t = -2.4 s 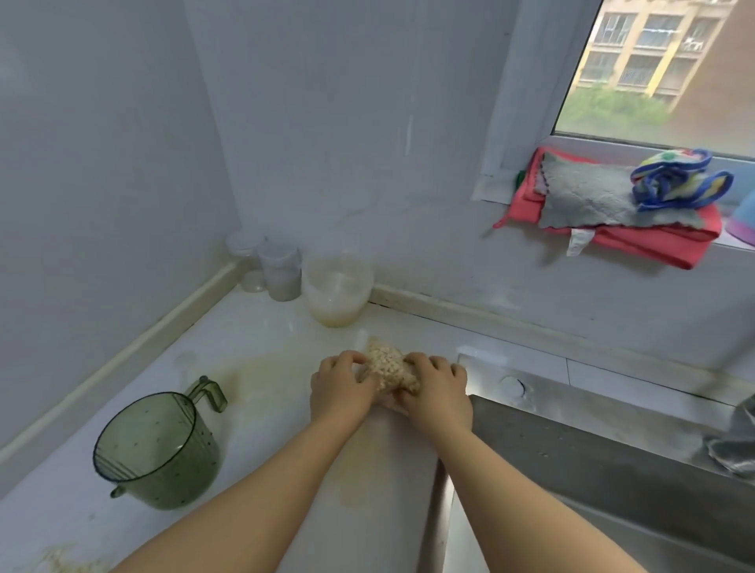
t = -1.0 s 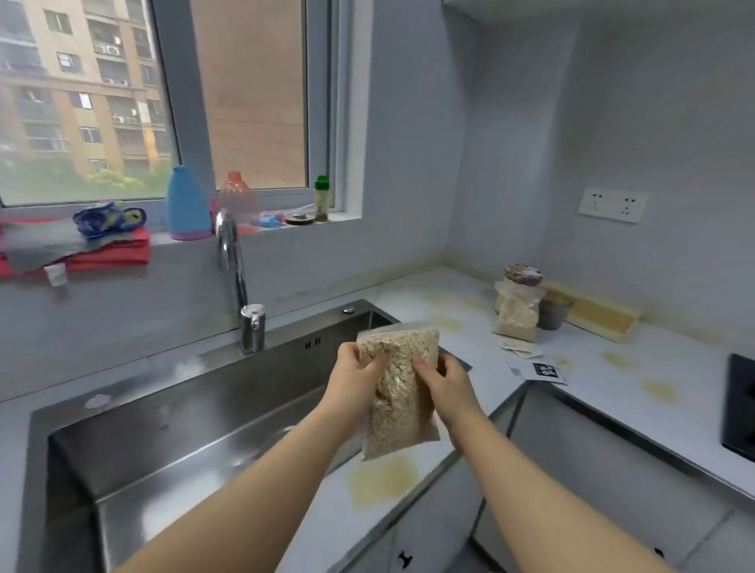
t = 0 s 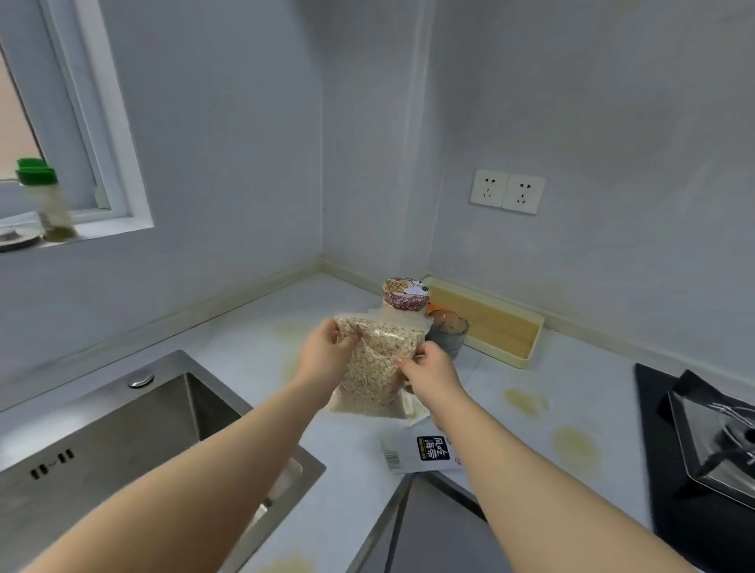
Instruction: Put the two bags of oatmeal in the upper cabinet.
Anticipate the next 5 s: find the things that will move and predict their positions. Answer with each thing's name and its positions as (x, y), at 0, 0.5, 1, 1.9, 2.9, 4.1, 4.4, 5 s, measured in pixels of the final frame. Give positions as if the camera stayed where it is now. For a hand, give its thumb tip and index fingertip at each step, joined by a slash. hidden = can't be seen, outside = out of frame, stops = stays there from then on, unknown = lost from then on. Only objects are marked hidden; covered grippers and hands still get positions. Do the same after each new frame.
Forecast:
left hand: (353, 333)/(351, 342) (349, 318)/(339, 312) (393, 277)/(386, 269) outside outside outside unknown
right hand: (393, 354)/(402, 355) (387, 340)/(387, 342) (415, 292)/(413, 289) outside outside outside outside unknown

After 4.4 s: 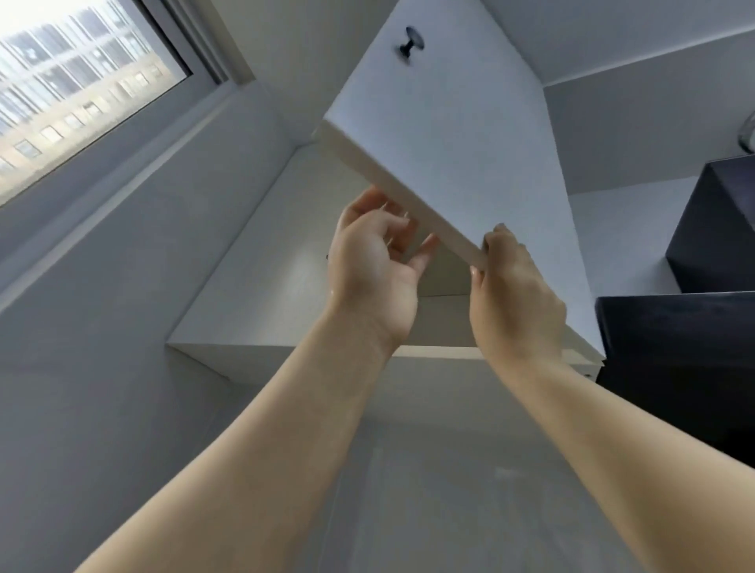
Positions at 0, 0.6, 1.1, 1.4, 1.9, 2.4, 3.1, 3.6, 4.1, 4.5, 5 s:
clear zip bag of oatmeal: hidden hidden hidden hidden hidden hidden hidden hidden outside outside (409, 324)
clear zip bag of oatmeal: hidden hidden hidden hidden hidden hidden hidden hidden outside outside (455, 318)
white cabinet door with black knob: (484, 165) (621, 80) (602, 258) stops
left hand: (408, 234)/(408, 181) (554, 285)/(583, 251) (464, 400)/(490, 388) outside/(399, 557) outside outside unknown
right hand: (491, 270)/(488, 252) (642, 225)/(646, 217) (555, 417)/(552, 376) outside outside unknown

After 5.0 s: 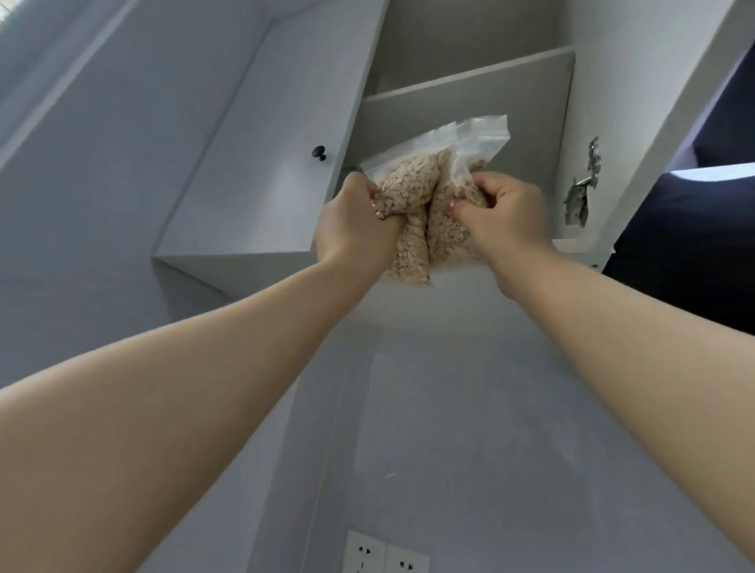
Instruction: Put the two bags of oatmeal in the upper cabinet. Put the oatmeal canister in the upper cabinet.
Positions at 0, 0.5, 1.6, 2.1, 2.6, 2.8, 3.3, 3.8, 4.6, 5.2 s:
clear zip bag of oatmeal: (406, 203) (453, 180) (481, 217) (506, 223) (513, 227) (516, 229) (525, 234) hidden hidden hidden
clear zip bag of oatmeal: (458, 203) (488, 173) (509, 220) hidden hidden hidden hidden hidden hidden hidden
left hand: (401, 205)/(379, 187) (442, 183)/(432, 172) (471, 211)/(471, 217) (499, 225)/(479, 228) (504, 231)/(490, 232) (502, 234)/(492, 231) (448, 342)/(464, 308) outside/(376, 556) outside outside
right hand: (450, 203)/(451, 196) (473, 195)/(466, 166) (519, 217)/(501, 217) (528, 218)/(531, 220) (525, 230)/(517, 238) (520, 230)/(522, 239) (508, 347)/(511, 294) outside/(418, 566) outside outside

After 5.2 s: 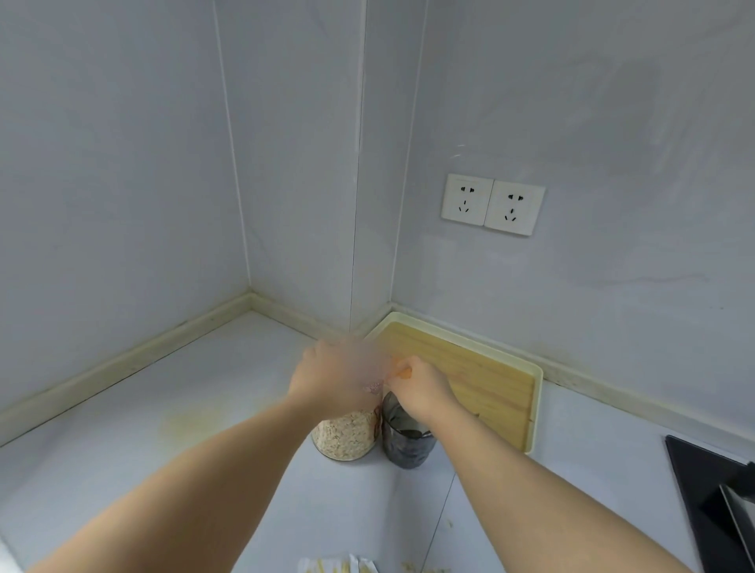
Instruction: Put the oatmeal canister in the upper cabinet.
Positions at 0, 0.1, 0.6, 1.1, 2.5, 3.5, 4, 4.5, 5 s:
clear oatmeal canister with patterned lid: (348, 416) (350, 413) (333, 355) (448, 205) hidden hidden hidden hidden hidden
left hand: (381, 392)/(355, 339) (379, 392)/(354, 339) (345, 331)/(294, 283) (417, 182)/(334, 104) unknown
right hand: (391, 374)/(393, 367) (392, 371)/(393, 364) (365, 368)/(363, 328) (382, 285)/(429, 202) unknown

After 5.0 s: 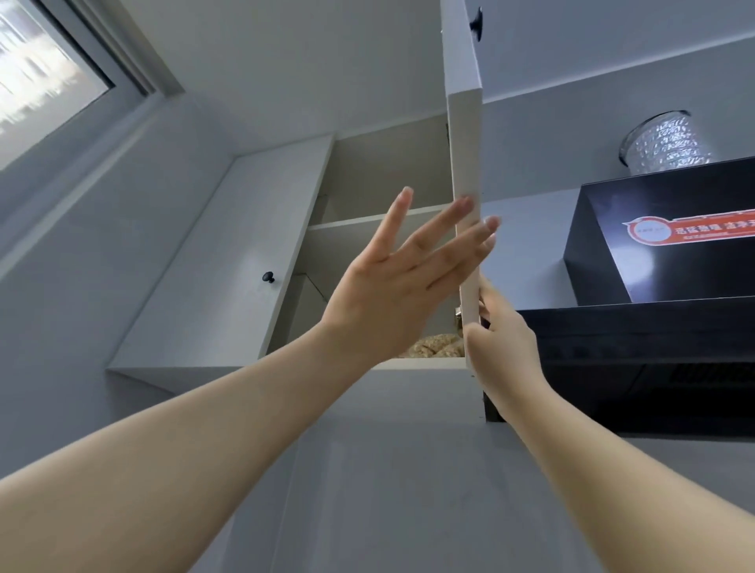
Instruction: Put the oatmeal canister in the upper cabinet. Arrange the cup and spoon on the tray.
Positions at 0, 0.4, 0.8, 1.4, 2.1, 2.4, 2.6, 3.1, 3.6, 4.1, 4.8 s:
white cabinet door with black knob: (465, 154) (388, 170) (356, 234) (356, 284) (355, 313) (355, 313) (355, 313) (355, 313) hidden hidden hidden
left hand: (425, 266)/(478, 227) (352, 282)/(362, 261) (294, 361)/(302, 305) (313, 405)/(317, 348) (328, 441)/(330, 387) (338, 532)/(343, 478) outside/(337, 558) outside outside unknown
right hand: (474, 311)/(472, 260) (408, 327)/(403, 275) (352, 376)/(357, 324) (359, 397)/(361, 350) (369, 444)/(375, 397) (374, 556)/(384, 505) outside outside outside unknown

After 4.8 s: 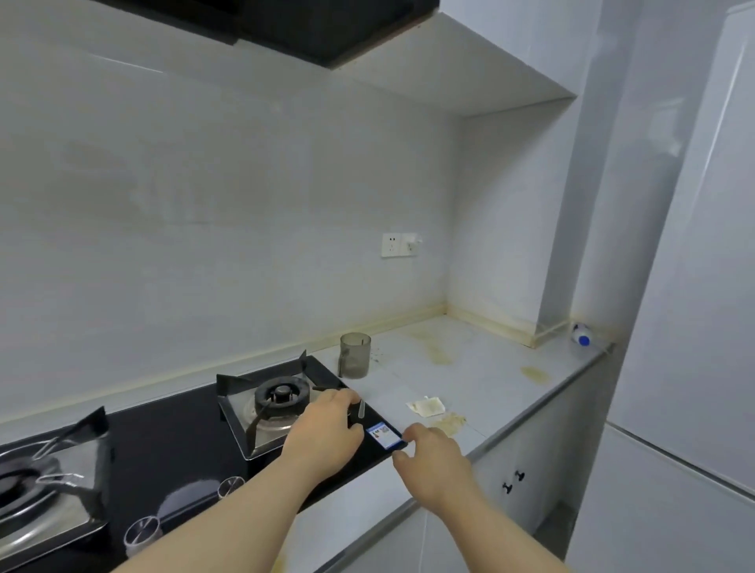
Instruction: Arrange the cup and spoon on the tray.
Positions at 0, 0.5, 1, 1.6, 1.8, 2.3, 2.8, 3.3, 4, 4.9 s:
ribbed gray transparent mug: (355, 356) (355, 356) (355, 356) (354, 357) (353, 358) (357, 358) (317, 333) (111, 395) outside hidden
small clear plastic spoon: hidden (361, 411) (361, 411) (361, 412) (367, 403) (358, 367) (347, 329) (165, 380) hidden hidden
left hand: (358, 415)/(359, 386) (365, 361)/(365, 345) (354, 362)/(348, 348) (350, 361)/(347, 356) (352, 351)/(344, 357) (349, 345)/(354, 350) (302, 319)/(315, 327) (63, 385)/(96, 399) unknown
right hand: (396, 440)/(398, 424) (407, 377)/(411, 372) (390, 381)/(387, 380) (360, 396)/(356, 394) (368, 397)/(364, 398) (395, 370)/(384, 363) (350, 333)/(346, 324) (162, 381)/(155, 391) outside unknown

